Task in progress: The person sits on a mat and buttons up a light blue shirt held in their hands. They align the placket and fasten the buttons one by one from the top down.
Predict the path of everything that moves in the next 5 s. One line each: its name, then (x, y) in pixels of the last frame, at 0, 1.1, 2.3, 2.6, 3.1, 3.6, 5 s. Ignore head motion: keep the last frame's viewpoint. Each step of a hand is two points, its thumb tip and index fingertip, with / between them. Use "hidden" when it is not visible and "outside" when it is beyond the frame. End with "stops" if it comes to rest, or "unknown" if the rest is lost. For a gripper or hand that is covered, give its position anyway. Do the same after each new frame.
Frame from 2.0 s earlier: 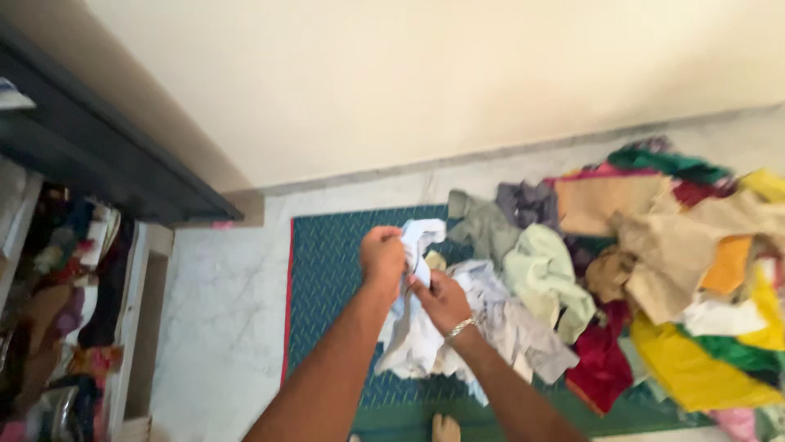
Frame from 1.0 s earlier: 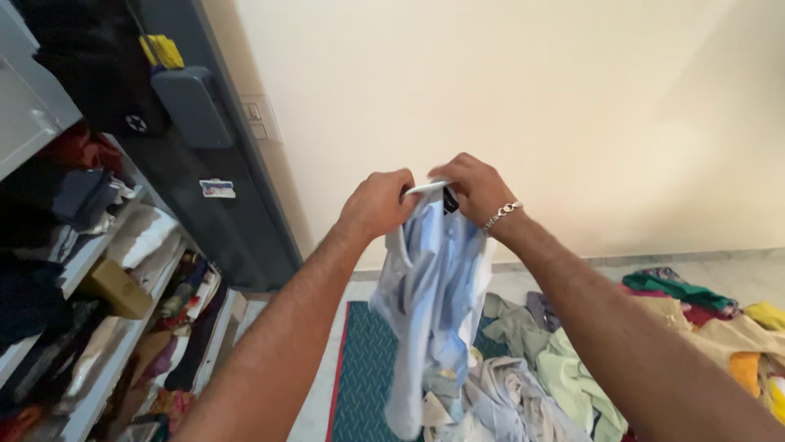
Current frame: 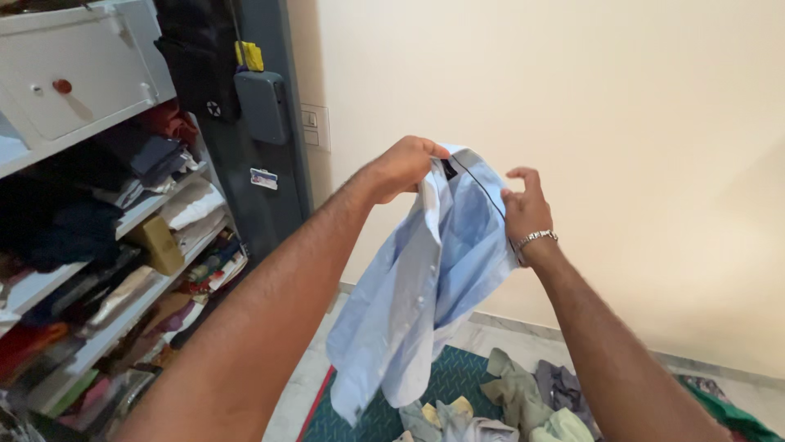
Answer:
light blue button-up shirt: (423, 276) (410, 286) (417, 251) (387, 250) (369, 232) (381, 239) (392, 251)
left hand: (424, 169)/(449, 158) (434, 184)/(427, 175) (417, 139)/(404, 142) (391, 119)/(389, 130) (366, 124)/(368, 138) (365, 129)/(366, 140) (388, 163)/(387, 172)
right hand: (506, 193)/(512, 181) (443, 179)/(437, 173) (426, 126)/(431, 109) (406, 133)/(407, 118) (379, 154)/(376, 142) (395, 161)/(396, 155) (429, 180)/(432, 174)

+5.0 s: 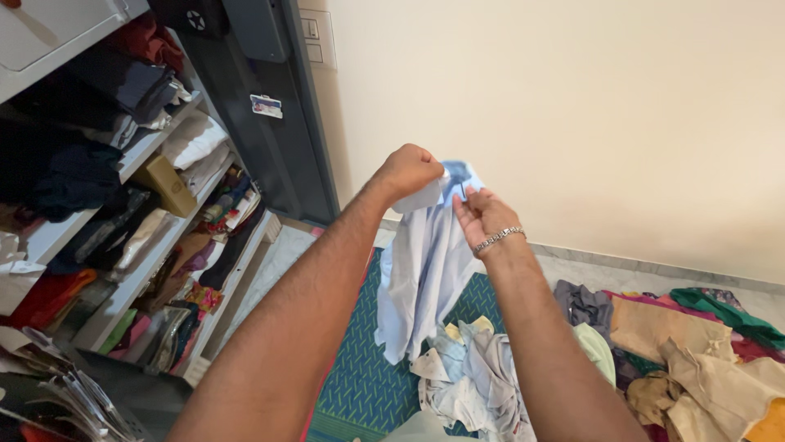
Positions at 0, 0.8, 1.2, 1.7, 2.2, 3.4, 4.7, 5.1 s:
left hand: (438, 172)/(435, 180) (446, 172)/(443, 176) (451, 176)/(446, 178) (451, 174)/(448, 176) (448, 174)/(446, 176) (456, 172)/(455, 168) stops
right hand: (472, 195)/(475, 190) (460, 176)/(461, 175) (464, 178)/(466, 179) (463, 179)/(463, 177) (461, 175)/(461, 173) (473, 173)/(475, 170) (469, 175)/(474, 171) (463, 193)/(468, 173)

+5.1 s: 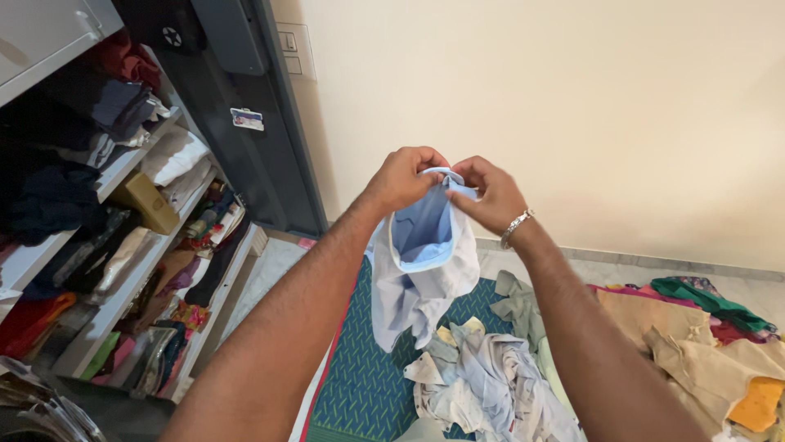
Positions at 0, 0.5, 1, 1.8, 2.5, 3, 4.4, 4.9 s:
light blue button-up shirt: (423, 258) (427, 254) (428, 259) (412, 262) (428, 284) (424, 263) (428, 271) (411, 262)
left hand: (440, 177)/(445, 170) (450, 169)/(442, 189) (433, 175)/(436, 181) (435, 158)/(434, 172) (431, 160)/(429, 166) (444, 144)/(439, 150) (428, 171)/(430, 181) (416, 149)/(418, 163)
right hand: (448, 193)/(452, 174) (457, 182)/(470, 172) (467, 187)/(455, 170) (446, 210)/(443, 206) (433, 186)/(438, 202) (442, 199)/(436, 200) (447, 199)/(450, 206) (457, 224)/(463, 229)

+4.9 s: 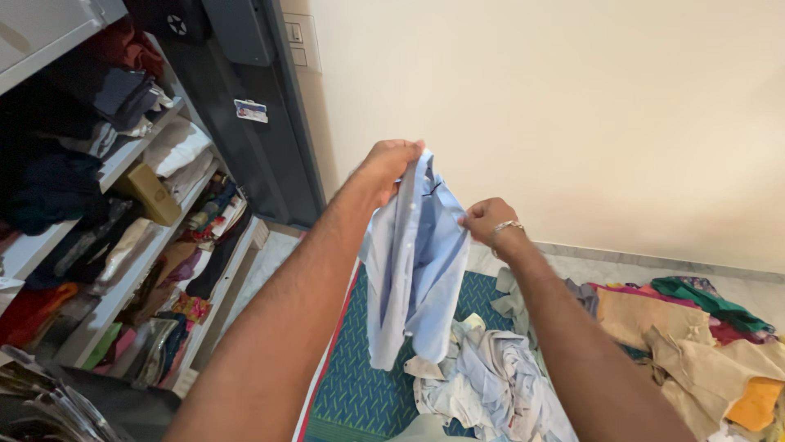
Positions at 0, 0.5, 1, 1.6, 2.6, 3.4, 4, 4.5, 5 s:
light blue button-up shirt: (415, 258) (424, 266) (436, 271) (426, 267) (436, 265) stops
left hand: (422, 145)/(424, 159) (433, 179)/(431, 172) (442, 184)/(444, 181) (440, 183)/(441, 171) (443, 177)/(448, 165) (455, 187)/(450, 177) (450, 184)/(449, 181) (448, 182)/(453, 188) (443, 192)/(444, 202)
right hand: (461, 221)/(466, 226) (461, 179)/(461, 178) (451, 186)/(454, 187) (452, 189)/(454, 190) (450, 178)/(459, 178) (462, 182)/(460, 180) (458, 182)/(460, 180) (457, 185)/(460, 183) (454, 193)/(455, 189)

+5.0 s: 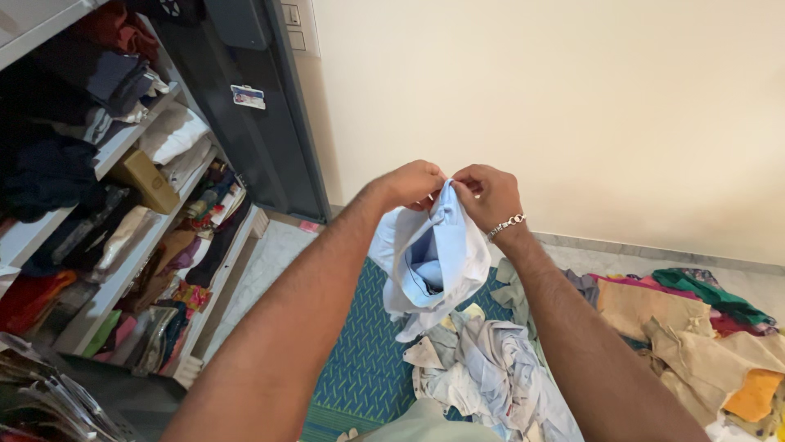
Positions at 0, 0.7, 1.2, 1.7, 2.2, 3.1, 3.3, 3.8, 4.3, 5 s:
light blue button-up shirt: (432, 255) (431, 253) (416, 251) (426, 276) (445, 257) (445, 268) (447, 268) (442, 266) (443, 274) (415, 259)
left hand: (444, 183)/(445, 194) (439, 170)/(446, 155) (429, 151)/(442, 143) (432, 159)/(445, 142) (456, 194)/(461, 202) (447, 201)/(449, 204) (452, 201)/(452, 206) (440, 182)/(444, 151) (445, 216)/(439, 187) (433, 177)/(441, 171)
right hand: (455, 184)/(457, 180) (459, 197)/(459, 192) (444, 196)/(433, 197) (443, 184)/(439, 185) (476, 168)/(476, 172) (486, 175)/(486, 181) (484, 175)/(483, 181) (476, 201)/(468, 199) (485, 209)/(484, 212) (451, 223)/(459, 194)

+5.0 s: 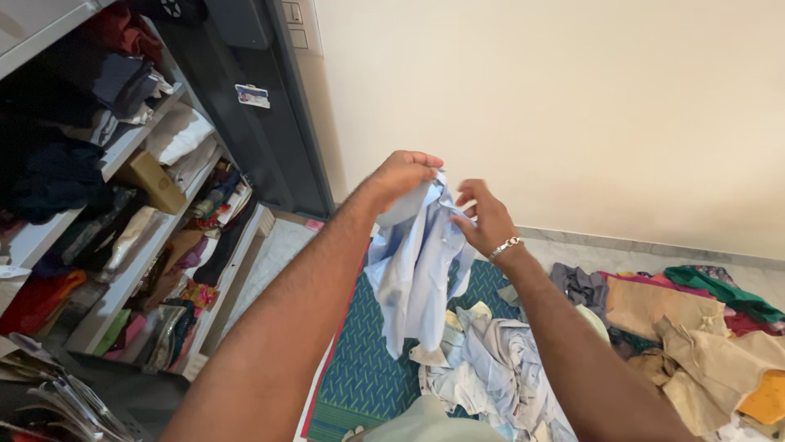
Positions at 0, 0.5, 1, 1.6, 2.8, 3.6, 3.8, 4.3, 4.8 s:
light blue button-up shirt: (417, 258) (419, 262) (416, 258) (415, 246) (424, 269) (438, 275) (433, 271) (409, 262) (416, 274)
left hand: (435, 174)/(443, 168) (426, 170)/(433, 161) (415, 161)/(421, 155) (415, 154)/(424, 137) (431, 156)/(421, 164) (450, 194)/(439, 199) (440, 173)/(435, 183) (422, 159)/(416, 170) (420, 187)/(412, 189)
right hand: (453, 221)/(461, 192) (467, 211)/(441, 193) (448, 213)/(433, 193) (430, 199)/(437, 187) (448, 196)/(445, 197) (476, 175)/(474, 189) (464, 197)/(465, 219) (461, 231)/(466, 232) (469, 225)/(469, 227)

